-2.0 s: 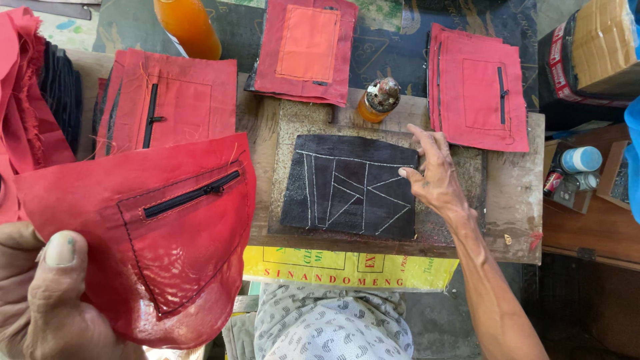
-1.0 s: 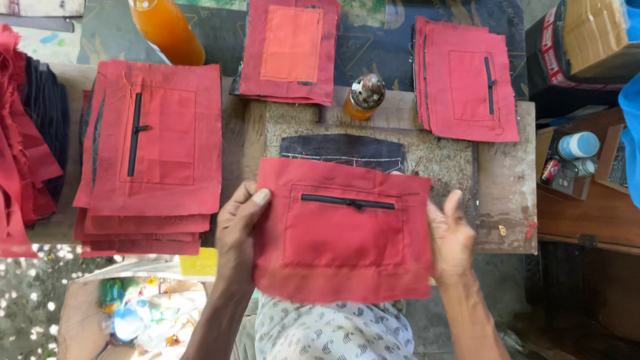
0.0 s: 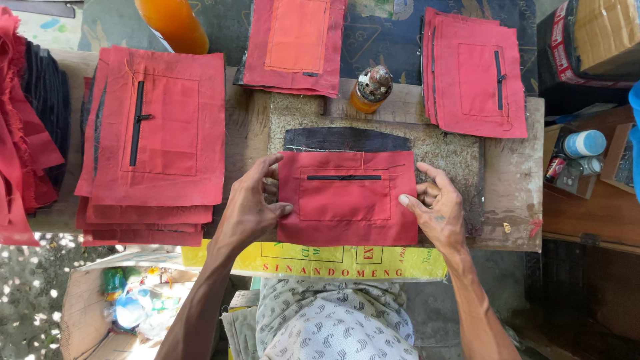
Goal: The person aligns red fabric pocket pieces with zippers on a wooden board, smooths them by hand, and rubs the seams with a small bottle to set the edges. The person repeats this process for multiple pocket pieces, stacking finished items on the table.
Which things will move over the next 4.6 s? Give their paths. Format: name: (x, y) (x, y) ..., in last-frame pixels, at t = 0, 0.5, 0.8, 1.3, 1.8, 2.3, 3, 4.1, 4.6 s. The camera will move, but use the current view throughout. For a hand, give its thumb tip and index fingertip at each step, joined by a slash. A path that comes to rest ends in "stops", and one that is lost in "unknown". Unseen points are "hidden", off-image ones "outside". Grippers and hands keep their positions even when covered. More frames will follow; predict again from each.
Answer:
red fabric pocket piece with black zipper: (346, 198) (345, 195) (344, 195) (344, 193) (344, 193) (347, 207) (347, 194) (346, 174) (346, 176)
left hand: (291, 206)/(281, 156) (289, 184)/(275, 148) (288, 165)/(273, 136) (289, 158)/(273, 132) (289, 161)/(273, 129) (279, 200)/(286, 169) (289, 164)/(279, 136) (290, 145)/(280, 117) (290, 147)/(276, 120)
right hand: (402, 198)/(419, 163) (411, 190)/(421, 162) (410, 179)/(424, 153) (411, 173)/(427, 147) (404, 175)/(424, 145) (416, 204)/(434, 165) (411, 180)/(427, 142) (405, 156)/(422, 124) (404, 155)/(423, 124)

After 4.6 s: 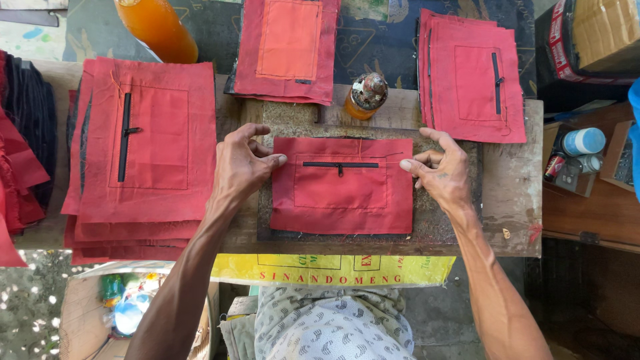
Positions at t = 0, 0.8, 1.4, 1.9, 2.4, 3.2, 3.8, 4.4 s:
left hand: (283, 158)/(267, 128) (282, 162)/(266, 128) (282, 162)/(269, 133) (281, 161)/(268, 137) (282, 159)/(266, 141) (280, 164)/(280, 147) (288, 190)/(293, 162) (303, 188)/(304, 162)
right hand: (402, 163)/(423, 129) (404, 167)/(423, 124) (402, 165)/(420, 124) (401, 166)/(416, 131) (402, 165)/(417, 140) (395, 162)/(394, 158) (395, 184)/(379, 153) (383, 185)/(368, 145)

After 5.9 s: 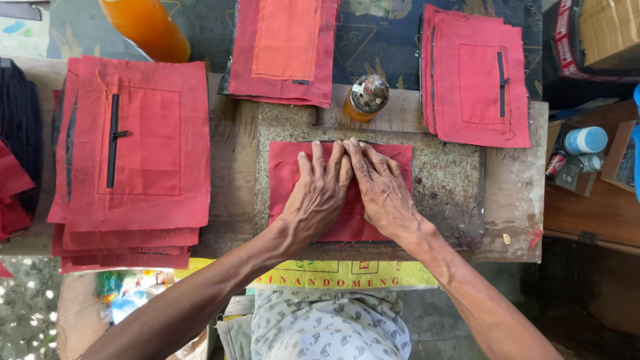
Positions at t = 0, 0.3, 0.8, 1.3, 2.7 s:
red fabric pocket piece with black zipper: (340, 192) (340, 192) (340, 192) (343, 186) (341, 179)
left hand: (337, 183)/(343, 146) (318, 185)/(316, 152) (287, 175)/(263, 143) (287, 222)/(273, 226) (296, 205)/(293, 187)
right hand: (369, 194)/(353, 142) (402, 186)/(385, 138) (427, 192)/(420, 137) (388, 194)/(369, 150) (362, 217)/(365, 189)

